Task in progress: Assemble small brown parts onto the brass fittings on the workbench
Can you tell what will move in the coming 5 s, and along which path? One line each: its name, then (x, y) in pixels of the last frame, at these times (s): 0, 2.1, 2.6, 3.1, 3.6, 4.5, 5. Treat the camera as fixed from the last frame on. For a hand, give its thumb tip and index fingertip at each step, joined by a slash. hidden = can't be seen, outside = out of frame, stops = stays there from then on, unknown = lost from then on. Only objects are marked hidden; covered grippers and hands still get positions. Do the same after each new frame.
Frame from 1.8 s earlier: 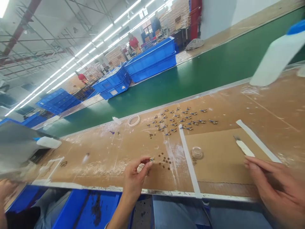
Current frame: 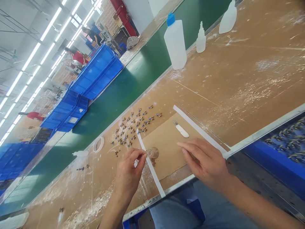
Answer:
brass fitting with blue stem: (146, 153) (129, 183) (129, 181) (130, 181) (124, 198) (138, 219) (112, 159)
small brown disc: hidden hidden hidden hidden (124, 199) (137, 223) hidden
left hand: (144, 154)/(146, 157) (125, 185)/(129, 185) (126, 184)/(130, 184) (128, 183)/(131, 183) (122, 201)/(123, 199) (136, 225)/(139, 225) (110, 158)/(109, 159)

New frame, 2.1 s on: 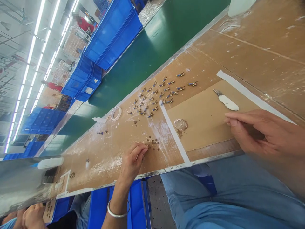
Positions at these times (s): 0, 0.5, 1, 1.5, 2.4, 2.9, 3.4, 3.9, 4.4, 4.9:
brass fitting with blue stem: (148, 148) (149, 147) (150, 146) (147, 158) (167, 176) (131, 125) (133, 116) (131, 115) hidden hidden
brass fitting with blue stem: hidden hidden hidden hidden hidden hidden hidden hidden (163, 124) (171, 122)
small brown disc: hidden hidden hidden (148, 159) (168, 179) hidden hidden hidden hidden hidden
left hand: (145, 149)/(149, 149) (146, 148)/(149, 149) (148, 148)/(150, 149) (146, 160)/(146, 159) (166, 181)/(167, 182) (129, 123)/(128, 125) (128, 109)/(127, 109) (129, 113)/(128, 113) (164, 127)/(162, 126) (170, 123)/(171, 124)

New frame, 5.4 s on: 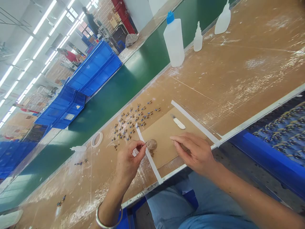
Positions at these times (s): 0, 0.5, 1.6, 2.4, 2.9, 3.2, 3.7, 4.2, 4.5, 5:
brass fitting with blue stem: (145, 144) (142, 143) (128, 176) (129, 175) (130, 174) (129, 174) (129, 173) (129, 171) (129, 173) (133, 174)
left hand: (144, 146)/(146, 147) (140, 147)/(142, 148) (127, 175)/(128, 177) (128, 176)/(129, 178) (129, 175)/(128, 176) (129, 173)/(128, 175) (129, 172)/(128, 173) (129, 170)/(128, 172) (129, 173)/(130, 175) (133, 173)/(132, 176)

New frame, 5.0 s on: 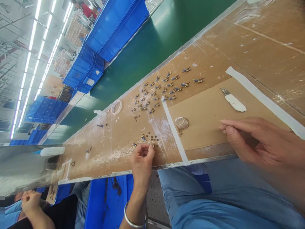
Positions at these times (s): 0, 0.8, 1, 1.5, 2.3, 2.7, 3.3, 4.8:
brass fitting with blue stem: (152, 146) (153, 145) (154, 145) (161, 161) (176, 182) (149, 150) (158, 116) (157, 114)
brass fitting with blue stem: (135, 144) (135, 144) (135, 144) (135, 144) (135, 144) (135, 144) hidden (142, 136)
small brown disc: hidden hidden hidden (162, 163) (177, 186) hidden hidden hidden
left hand: (153, 145)/(152, 148) (154, 144)/(153, 148) (154, 145)/(153, 149) (159, 165)/(158, 164) (170, 189)/(179, 196) (145, 151)/(147, 152) (155, 115)/(156, 116) (141, 137)/(141, 134)

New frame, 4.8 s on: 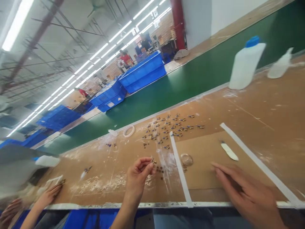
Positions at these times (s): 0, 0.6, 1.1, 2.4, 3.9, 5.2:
brass fitting with blue stem: (154, 163) (177, 155) (186, 153) (161, 176) (163, 176) (179, 208)
left hand: (154, 163)/(152, 161) (178, 158)/(177, 157) (184, 154)/(187, 157) (160, 178)/(159, 178) (162, 176)/(164, 179) (172, 219)/(181, 216)
right hand: (220, 174)/(214, 165) (225, 169)/(217, 161) (223, 169)/(218, 161) (222, 172)/(217, 163) (224, 172)/(218, 164) (187, 212)/(180, 211)

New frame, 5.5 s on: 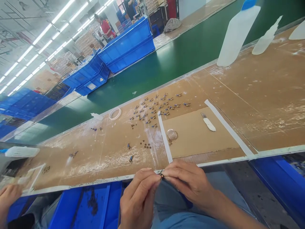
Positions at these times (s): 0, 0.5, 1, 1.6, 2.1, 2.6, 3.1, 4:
brass fitting with blue stem: (162, 176) (153, 127) (175, 115) stops
brass fitting with blue stem: (131, 158) hidden hidden (129, 161) (131, 154) (133, 146) (155, 141) (167, 130)
left hand: (154, 182)/(162, 181) (151, 130)/(152, 130) (173, 114)/(174, 113) (128, 161)/(131, 160) unknown
right hand: (168, 177)/(161, 176) (201, 142)/(195, 138) (202, 137)/(196, 134) (200, 142)/(196, 137) (204, 134)/(196, 131) (205, 137)/(197, 133) stops

